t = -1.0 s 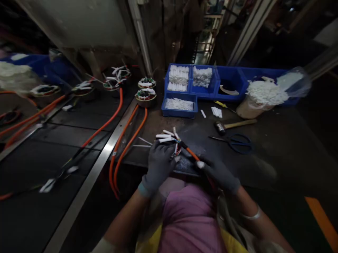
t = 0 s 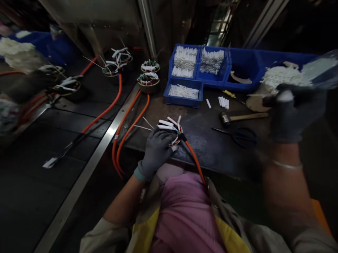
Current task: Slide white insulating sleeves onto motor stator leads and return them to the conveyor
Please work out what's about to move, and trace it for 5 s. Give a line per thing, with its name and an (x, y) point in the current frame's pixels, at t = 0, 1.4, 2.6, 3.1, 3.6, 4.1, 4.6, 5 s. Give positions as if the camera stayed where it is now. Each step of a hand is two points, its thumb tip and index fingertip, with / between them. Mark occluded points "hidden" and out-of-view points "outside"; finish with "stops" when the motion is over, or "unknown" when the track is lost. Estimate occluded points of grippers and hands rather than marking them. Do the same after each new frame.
left hand: (178, 144)/(178, 137) (173, 136)/(177, 132) (173, 138)/(178, 135) (172, 138)/(178, 135) (173, 139)/(178, 135) (178, 143)/(181, 140) (175, 146)/(175, 142) (178, 146)/(174, 146)
right hand: (282, 95)/(284, 91) (179, 148)/(175, 144) (180, 142)/(178, 143) (181, 144)/(178, 144) (180, 143)/(178, 142) (182, 146)/(179, 146) (178, 145)/(175, 141) (174, 137)/(172, 137)

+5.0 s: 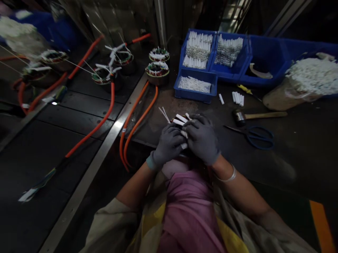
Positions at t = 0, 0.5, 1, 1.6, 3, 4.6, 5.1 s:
motor stator with orange cable and white sleeves: (181, 131) (183, 127) (188, 131) (189, 135) (189, 136) stops
left hand: (191, 144)/(185, 144) (192, 132)/(187, 119) (180, 148)/(191, 125) (189, 149)/(192, 135) (188, 130)/(187, 131) (191, 132)/(196, 131) (190, 136)/(194, 135)
right hand: (187, 134)/(183, 135) (195, 186)/(187, 182) (157, 182)/(148, 184) (229, 133)/(224, 130) (199, 137)/(196, 132) (195, 139)/(203, 148) unknown

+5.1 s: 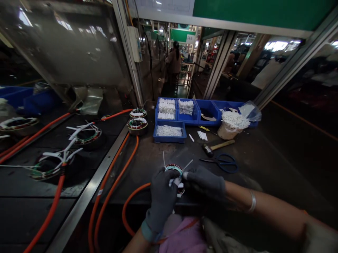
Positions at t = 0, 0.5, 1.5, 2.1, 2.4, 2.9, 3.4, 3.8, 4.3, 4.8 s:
motor stator with orange cable and white sleeves: (174, 180) (175, 181) (182, 183) (179, 183) (180, 184) stops
left hand: (175, 178)/(179, 176) (175, 175)/(176, 173) (178, 177)/(174, 175) (180, 176)/(174, 174) (178, 180)/(177, 179) (187, 180)/(186, 178) (190, 180)/(190, 179) (191, 181)/(190, 178) (184, 183)/(183, 181) (190, 184)/(187, 180)

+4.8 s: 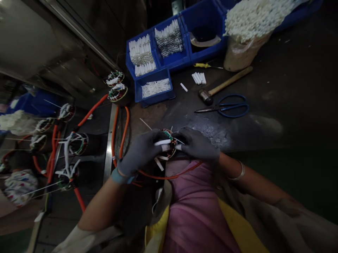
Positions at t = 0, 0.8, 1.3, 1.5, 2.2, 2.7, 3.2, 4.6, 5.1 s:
left hand: (171, 144)/(171, 140) (170, 142)/(169, 141) (171, 139)/(167, 139) (170, 140)/(170, 140) (165, 151)/(167, 138) (163, 150)/(165, 140) (162, 164)/(149, 146) (168, 147)/(172, 141) (173, 147)/(172, 140)
right hand: (177, 146)/(171, 138) (177, 147)/(171, 137) (181, 141)/(166, 129) (172, 152)/(157, 136) (171, 152)/(158, 134) (178, 152)/(167, 133) (164, 170)/(165, 169) (193, 133)/(185, 129) (183, 152)/(175, 152)

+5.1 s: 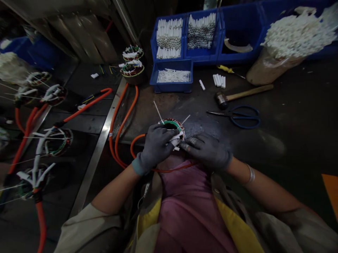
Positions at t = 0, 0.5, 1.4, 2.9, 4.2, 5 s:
left hand: (179, 139)/(179, 133) (183, 130)/(178, 134) (171, 154)/(168, 131) (174, 142)/(169, 138) (180, 143)/(179, 134) (176, 149)/(176, 132)
right hand: (188, 147)/(180, 145) (182, 148)/(173, 147) (178, 154)/(169, 146) (180, 143)/(179, 139) (181, 144)/(179, 140) (180, 141)/(181, 142)

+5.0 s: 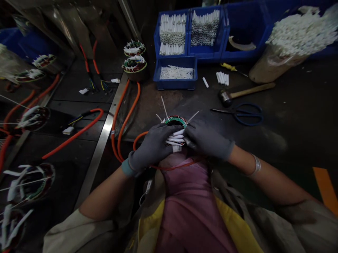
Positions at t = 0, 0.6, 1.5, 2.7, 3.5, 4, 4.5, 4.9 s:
white cable tie: hidden hidden hidden (194, 148) (191, 148) (191, 149) (183, 138) (177, 123)
left hand: (182, 145)/(183, 128) (179, 140)/(181, 132) (181, 131)/(181, 124) (182, 131)/(181, 125) (182, 131)/(182, 125) (183, 130)/(183, 124) (181, 131)/(182, 124) (182, 131)/(175, 113)
right hand: (186, 138)/(187, 138) (184, 139)/(184, 138) (294, 50)/(297, 46) (214, 176)/(198, 167) (207, 171)/(196, 163) (207, 171)/(197, 165) (189, 139)/(184, 136) (191, 134)/(187, 130)

